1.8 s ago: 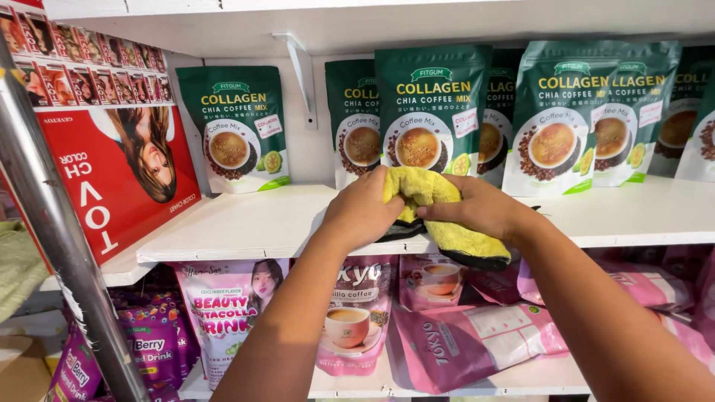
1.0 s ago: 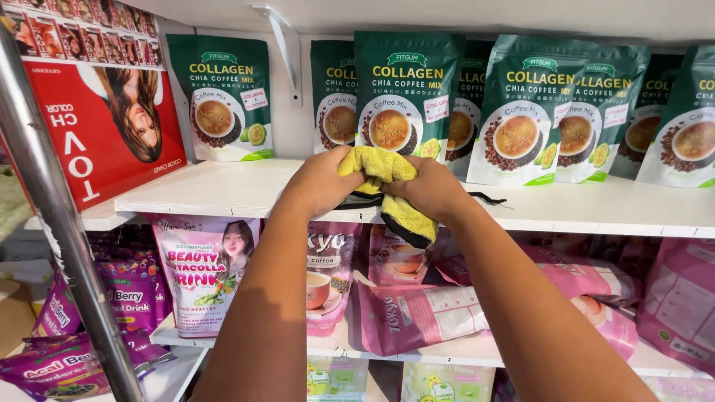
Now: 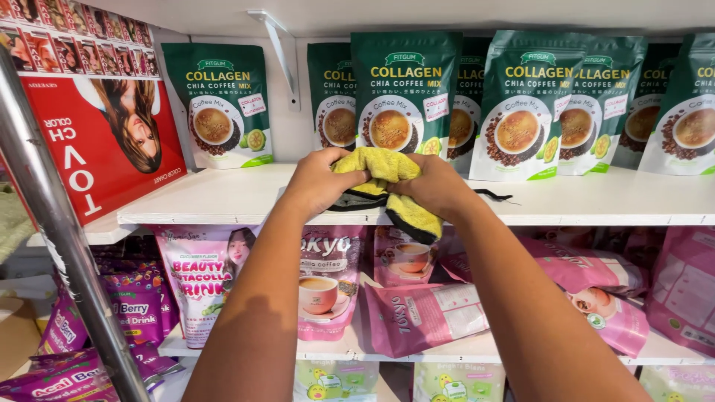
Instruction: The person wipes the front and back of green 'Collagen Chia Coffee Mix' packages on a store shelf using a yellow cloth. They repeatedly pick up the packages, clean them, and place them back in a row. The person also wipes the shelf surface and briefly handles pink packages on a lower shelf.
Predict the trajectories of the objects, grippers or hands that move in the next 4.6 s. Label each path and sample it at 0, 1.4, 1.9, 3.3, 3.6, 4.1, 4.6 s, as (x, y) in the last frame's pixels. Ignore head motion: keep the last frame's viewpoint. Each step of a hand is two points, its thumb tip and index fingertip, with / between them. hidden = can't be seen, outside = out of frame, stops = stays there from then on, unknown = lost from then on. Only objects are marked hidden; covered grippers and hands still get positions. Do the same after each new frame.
yellow cloth with black trim: (391, 190) (318, 185) stops
green collagen coffee pouch: (220, 106) (220, 106) (220, 106) (251, 102) (247, 103) (249, 105) (244, 109)
left hand: (365, 176)/(353, 160) (244, 166)/(215, 101) (234, 150)/(198, 96) (240, 140)/(228, 129) (216, 121)/(217, 117) (212, 121)/(213, 116) (208, 130)/(213, 130)
right hand: (390, 190)/(392, 171) (226, 158)/(244, 103) (234, 145)/(239, 85) (244, 151)/(282, 96) (249, 147)/(290, 96) (236, 110)/(289, 81) (211, 90)/(266, 67)

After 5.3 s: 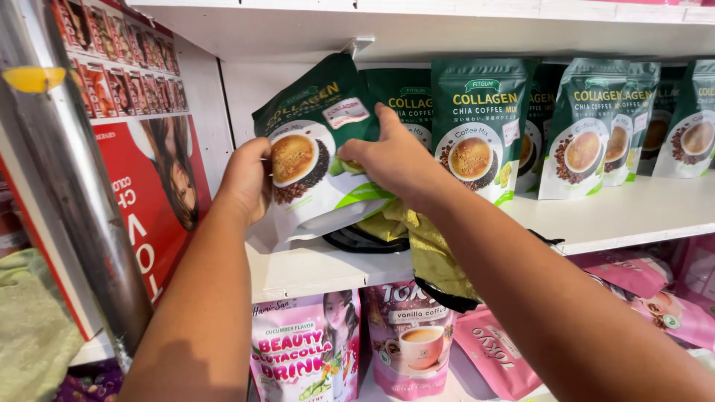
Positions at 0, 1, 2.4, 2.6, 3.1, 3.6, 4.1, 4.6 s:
yellow cloth with black trim: (425, 246) (425, 246) (630, 185) (602, 203) (576, 192) (546, 203) (557, 182) (533, 194)
green collagen coffee pouch: (316, 151) (502, 174) outside outside (687, 134) (681, 144) (566, 209) (610, 242)
left hand: (273, 147)/(291, 149) (438, 163)/(423, 170) outside (703, 168)/(676, 134) (679, 178)/(628, 157) (635, 168)/(587, 159) (571, 159)/(561, 152) (570, 183)/(559, 163)
right hand: (342, 152)/(379, 107) (537, 200)/(531, 152) outside/(702, 164) outside/(689, 164) (684, 199)/(646, 175) (641, 215)/(671, 131) (682, 192)/(681, 158) (627, 217)/(646, 133)

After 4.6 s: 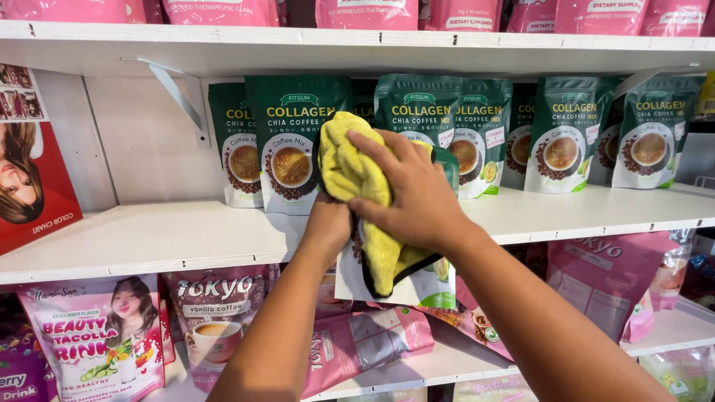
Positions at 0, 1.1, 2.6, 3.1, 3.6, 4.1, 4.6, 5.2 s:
yellow cloth with black trim: (369, 195) (386, 230) (469, 260) (479, 240) (405, 195) (453, 183) (473, 185) (466, 229)
green collagen coffee pouch: (402, 240) (397, 201) (409, 176) (406, 184) (419, 221) (390, 212) (378, 207) (354, 193)
left hand: (357, 183)/(360, 165) (341, 171)/(359, 166) (484, 146)/(465, 129) (383, 201)/(379, 190) (407, 223)/(383, 192) (381, 225)/(363, 194) (364, 214)/(351, 191) (342, 200)/(326, 179)
right hand: (354, 212)/(355, 135) (387, 240)/(399, 178) (467, 209)/(461, 190) (463, 215)/(457, 185) (447, 215)/(445, 137) (487, 201)/(485, 130) (502, 206)/(486, 148) (498, 249)/(460, 214)

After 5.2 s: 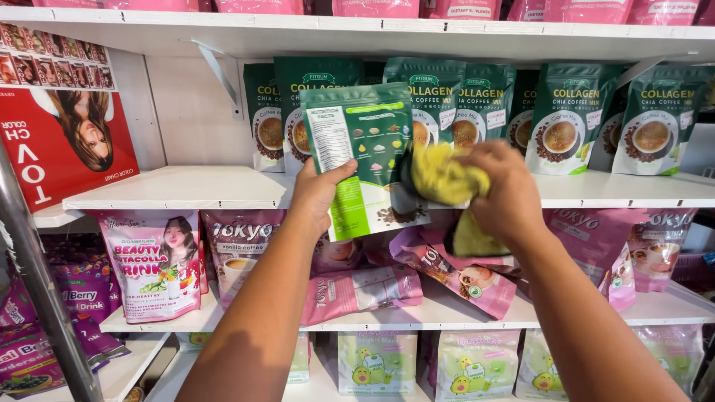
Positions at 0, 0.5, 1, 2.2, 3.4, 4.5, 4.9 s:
yellow cloth with black trim: (449, 188) (397, 208) (408, 150) (455, 172) (409, 205) stops
green collagen coffee pouch: (364, 160) (382, 136) (404, 150) (366, 148) (432, 137) (503, 128) (532, 132)
left hand: (354, 164)/(343, 148) (344, 136)/(363, 142) (371, 133)/(394, 129) (329, 129)/(352, 131) (387, 138)/(389, 112) (488, 161)/(453, 144) (519, 161)/(479, 146)
right hand: (475, 206)/(444, 175) (424, 217)/(380, 186) (435, 185)/(397, 133) (461, 168)/(469, 136) (437, 146)/(426, 148) (542, 144)/(535, 138) (568, 160)/(562, 147)

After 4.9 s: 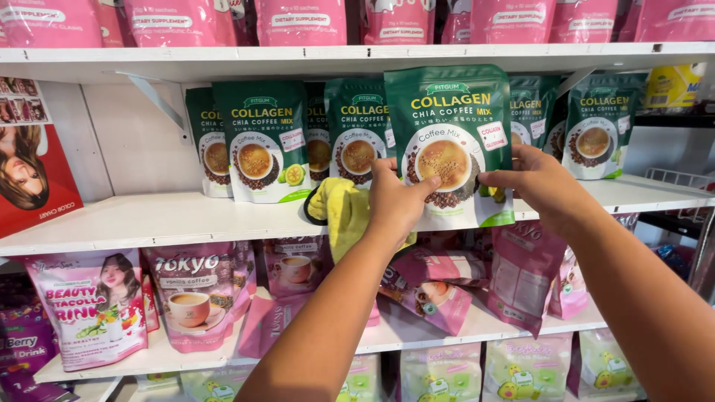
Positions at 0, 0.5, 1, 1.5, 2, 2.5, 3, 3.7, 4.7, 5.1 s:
green collagen coffee pouch: (450, 147) (529, 132) (509, 128) (480, 129) (472, 131) (472, 127) (474, 123) (475, 125) (517, 128) (517, 128)
left hand: (438, 178)/(401, 163) (494, 163)/(457, 148) (472, 162)/(445, 147) (449, 158)/(426, 145) (451, 169)/(421, 138) (458, 182)/(423, 136) (456, 183)/(422, 137) (452, 184)/(428, 136) (465, 162)/(451, 132) (475, 168)/(454, 139)
right hand: (485, 175)/(482, 160) (532, 169)/(528, 156) (508, 167)/(518, 145) (482, 160)/(493, 141) (471, 169)/(501, 133) (467, 180)/(502, 132) (468, 178)/(503, 133) (470, 179)/(503, 136) (478, 169)/(502, 125) (479, 181)/(489, 143)

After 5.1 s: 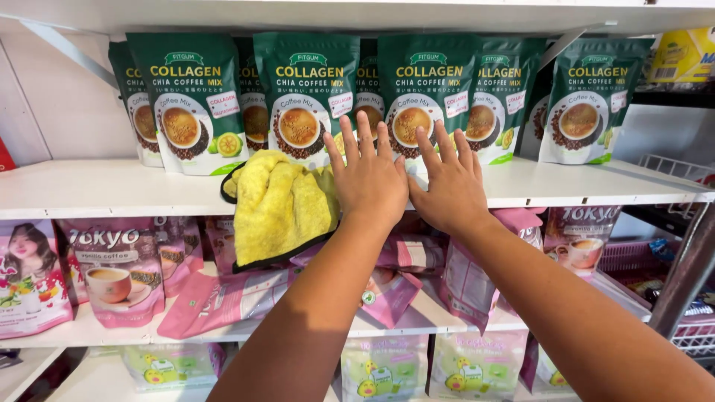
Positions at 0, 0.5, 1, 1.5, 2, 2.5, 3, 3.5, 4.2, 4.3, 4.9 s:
left hand: (401, 159)/(380, 122) (401, 177)/(375, 139) (423, 206)/(388, 161) (454, 277)/(412, 215) (457, 351)/(408, 285) outside/(404, 367) outside outside outside outside outside
right hand: (405, 175)/(421, 128) (403, 195)/(424, 146) (425, 228)/(447, 165) (464, 305)/(478, 228) outside/(484, 306) outside outside outside outside outside outside

